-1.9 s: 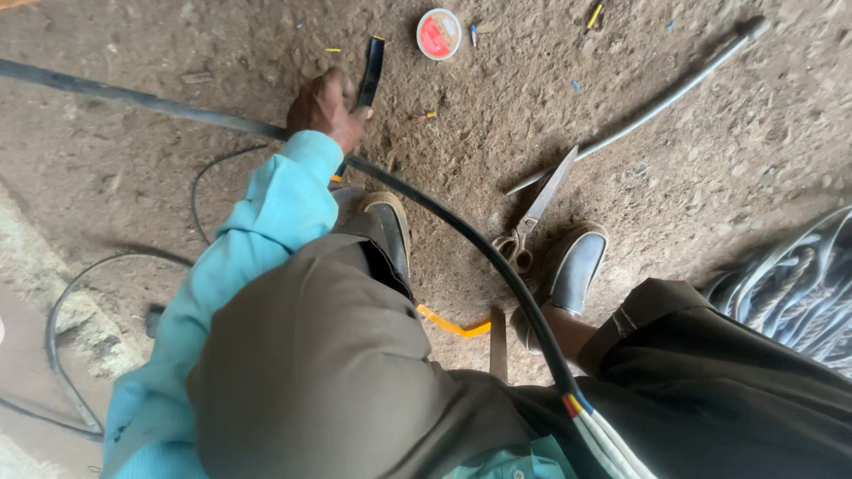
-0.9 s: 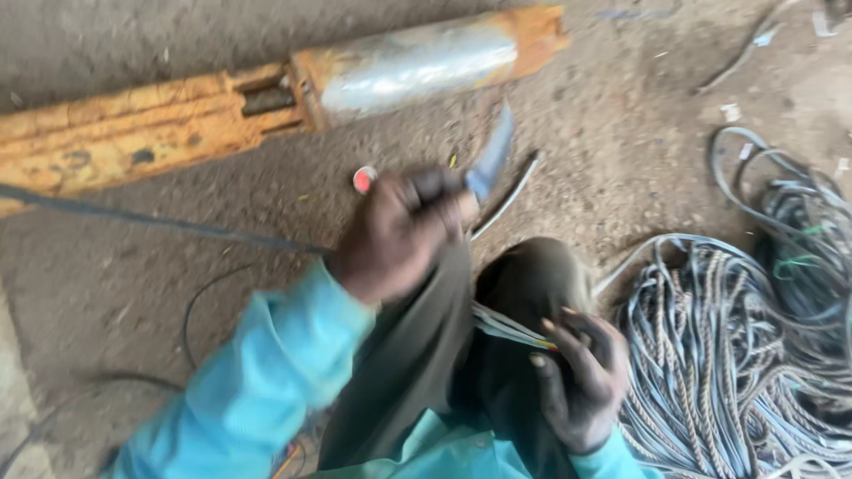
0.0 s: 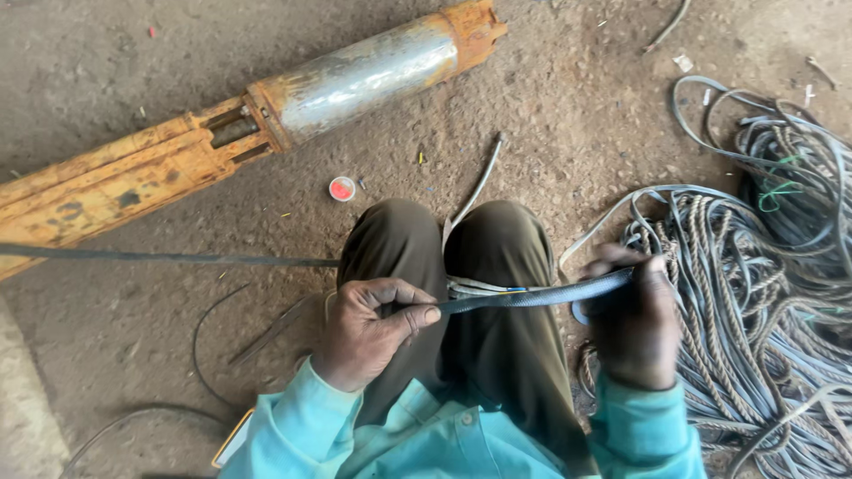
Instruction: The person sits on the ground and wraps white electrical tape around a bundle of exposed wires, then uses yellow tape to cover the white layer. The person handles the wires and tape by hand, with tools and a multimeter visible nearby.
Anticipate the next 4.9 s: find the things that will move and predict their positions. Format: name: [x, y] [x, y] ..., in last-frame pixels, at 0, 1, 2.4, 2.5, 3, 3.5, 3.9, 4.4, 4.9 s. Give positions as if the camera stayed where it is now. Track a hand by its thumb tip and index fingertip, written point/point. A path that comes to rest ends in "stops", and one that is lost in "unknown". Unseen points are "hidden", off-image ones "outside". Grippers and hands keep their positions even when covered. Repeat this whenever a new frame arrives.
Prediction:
black tape strip with yellow backing: [532, 297] [519, 263] [517, 256] [518, 255] [514, 256] [514, 257] [514, 254] [522, 262] [377, 314]
left hand: [433, 313]/[433, 308] [494, 319]/[499, 313] [499, 315]/[499, 314] [499, 315]/[498, 313] [497, 316]/[498, 313] [498, 314]/[496, 306] [491, 312]/[489, 308] [501, 331]/[500, 288] [391, 321]/[401, 321]
right hand: [668, 262]/[617, 249] [509, 328]/[520, 302] [518, 315]/[519, 306] [516, 317]/[519, 306] [524, 312]/[519, 302] [521, 313]/[523, 309] [538, 305]/[534, 304] [533, 313]/[537, 311] [548, 285]/[556, 256]

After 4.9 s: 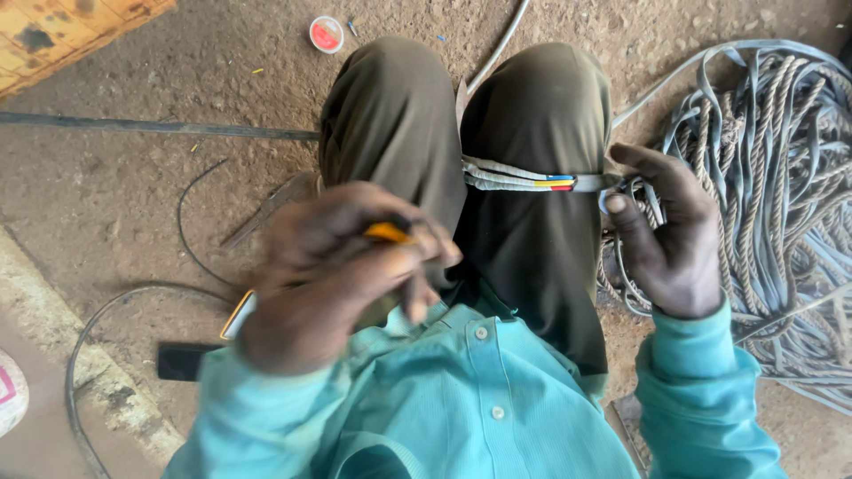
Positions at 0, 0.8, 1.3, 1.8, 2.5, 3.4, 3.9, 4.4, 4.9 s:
black tape strip with yellow backing: [391, 236] [535, 257] [535, 278] [566, 285] [554, 281] [512, 260] [516, 250] [585, 239] [590, 243]
black cable with white-taped wire splice: [506, 177] [539, 187] [540, 186] [515, 197] [546, 189] [495, 172] [506, 173] [515, 187] [519, 185]
left hand: [412, 247]/[426, 247] [551, 262]/[568, 245] [559, 256]/[578, 241] [589, 253]/[606, 231] [583, 241]/[598, 234] [512, 217]/[528, 206] [511, 217]/[530, 207] [572, 261]/[583, 259] [582, 260]/[593, 256]
right hand: [609, 195]/[626, 155] [685, 246]/[698, 206] [642, 244]/[647, 218] [633, 261]/[635, 253] [695, 281]/[661, 255] [591, 245]/[590, 220] [601, 267]/[597, 244] [604, 270]/[614, 211] [598, 275]/[605, 241]

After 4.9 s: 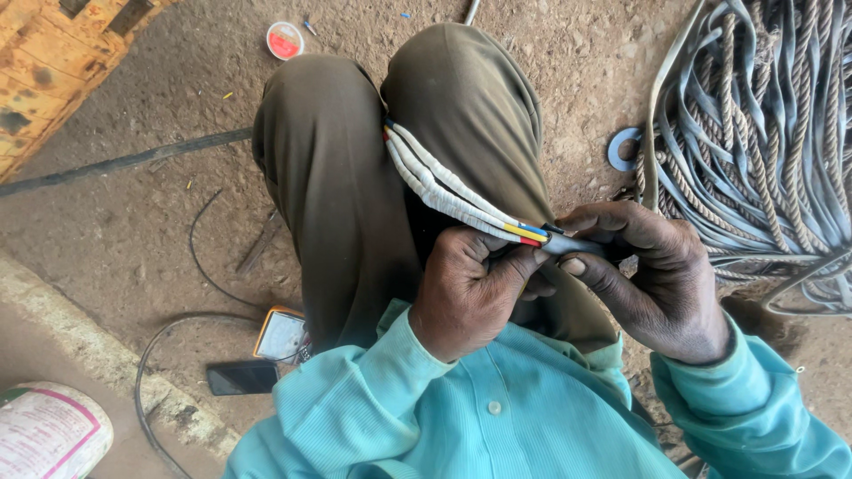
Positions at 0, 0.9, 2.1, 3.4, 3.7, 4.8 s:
black tape strip with yellow backing: [550, 232] [544, 251] [582, 187] [548, 235] [548, 220] hidden
black cable with white-taped wire splice: [447, 190] [451, 184] [518, 239] [457, 176] [457, 175] [508, 216]
left hand: [541, 253]/[557, 245] [551, 273]/[560, 272] [577, 194]/[552, 211] [548, 273]/[545, 243] [558, 243]/[568, 219] [517, 239]/[510, 175]
right hand: [568, 264]/[570, 224] [571, 243]/[581, 219] [559, 252]/[576, 228] [583, 223]/[582, 192] [582, 221]/[583, 190] [559, 224]/[567, 205]

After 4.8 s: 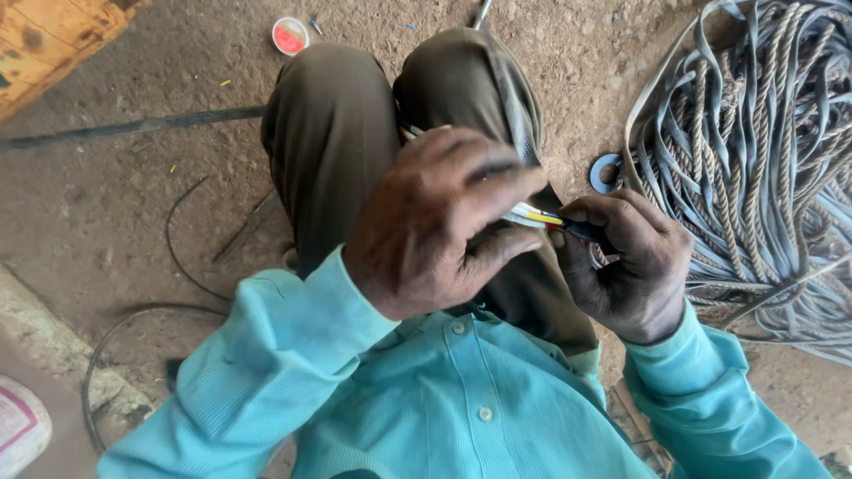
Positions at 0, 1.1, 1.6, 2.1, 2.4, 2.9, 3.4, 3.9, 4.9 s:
black tape strip with yellow backing: hidden [562, 254] [580, 176] [551, 249] [549, 243] [570, 158] [557, 229] [547, 244] [549, 226]
black cable with white-taped wire splice: [516, 213] [474, 198] [429, 161] [481, 194] [474, 191] [535, 227] [482, 185] [476, 190] [477, 179]
left hand: [541, 229]/[541, 166] [567, 272]/[577, 266] [584, 189]/[553, 204] [550, 282]/[542, 235] [574, 259]/[576, 255] [581, 164]/[558, 157] [550, 267]/[551, 253] [548, 280]/[536, 287] [546, 253]/[545, 234]
right hand: [566, 223]/[575, 206] [588, 239]/[595, 217] [576, 241]/[592, 217] [580, 226]/[586, 217] [589, 235]/[591, 212] [565, 237]/[578, 209] [575, 224]/[576, 211] [586, 222]/[589, 200] [582, 208]/[578, 184]

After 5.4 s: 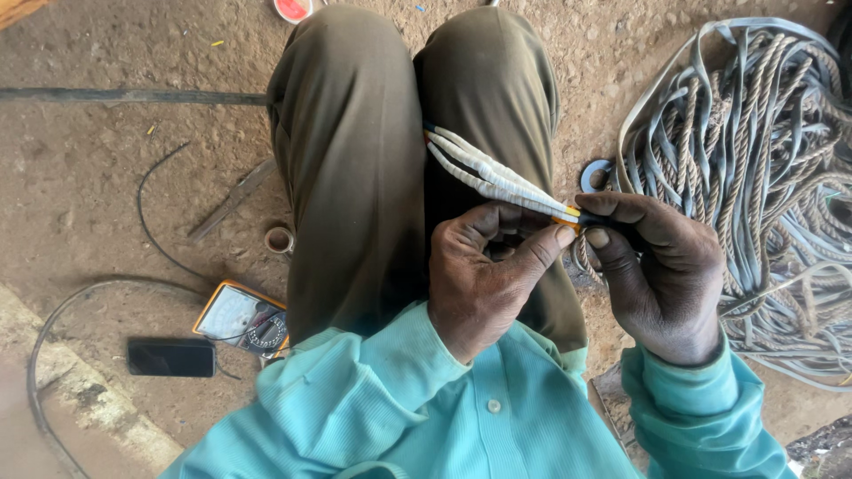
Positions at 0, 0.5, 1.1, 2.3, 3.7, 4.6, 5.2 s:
black tape strip with yellow backing: [567, 229] [568, 231] [555, 237] [574, 260] [590, 235] [626, 270] [692, 257]
black cable with white-taped wire splice: [490, 177] [489, 177] [499, 173] [532, 207] [544, 186] [564, 196] [554, 201]
left hand: [562, 237]/[563, 224] [553, 233]/[559, 225] [536, 256]/[542, 240] [608, 136]/[589, 108] [556, 227]/[532, 127] [608, 274]/[592, 217] [705, 310]/[665, 308]
right hand: [592, 225]/[591, 203] [587, 226]/[589, 201] [594, 219]/[594, 196] [593, 227]/[608, 220] [635, 215]/[650, 209] [666, 243]/[679, 228] [677, 249]/[686, 231]

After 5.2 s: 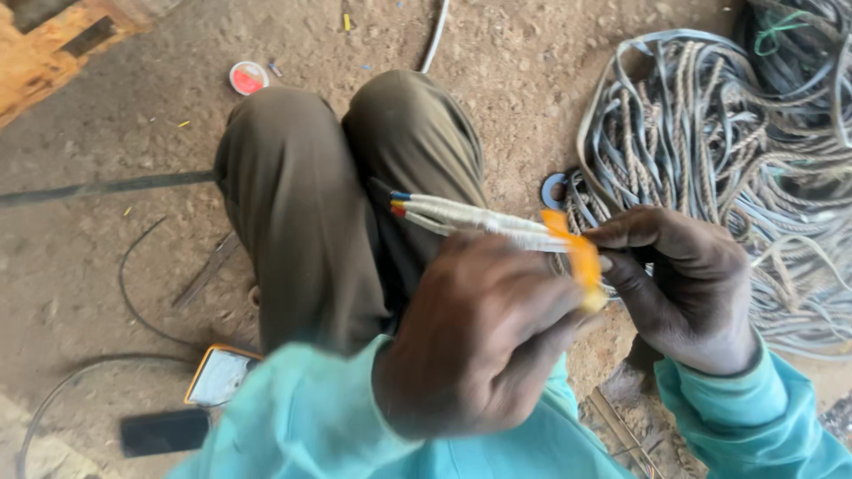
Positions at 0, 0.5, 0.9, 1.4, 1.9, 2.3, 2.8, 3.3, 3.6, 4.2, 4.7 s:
black tape strip with yellow backing: [580, 259] [574, 296] [569, 271] [568, 194] [463, 187] [532, 257] [551, 165] [555, 275] [533, 267] stops
black cable with white-taped wire splice: [486, 224] [552, 249] [494, 234] [523, 256] [493, 228] [480, 225] [510, 246] [501, 223] [527, 219] [522, 222] [482, 218]
left hand: [594, 306]/[571, 309] [611, 161]/[564, 150] [571, 290]/[572, 270] [579, 192]/[546, 225] [550, 303]/[525, 260] [544, 274]/[551, 260] [559, 190]/[545, 204] [511, 252]/[492, 175] [505, 230]/[475, 197] [496, 207]/[468, 199] [535, 299]/[506, 249]
right hand: [602, 251]/[606, 233] [578, 256]/[583, 238] [586, 262]/[587, 238] [564, 267]/[579, 241] [568, 257]/[576, 239] [575, 248]/[571, 223] [555, 260]/[567, 235] [557, 234]/[553, 206] [572, 237]/[565, 210] [564, 252]/[550, 214] [568, 247]/[561, 217]

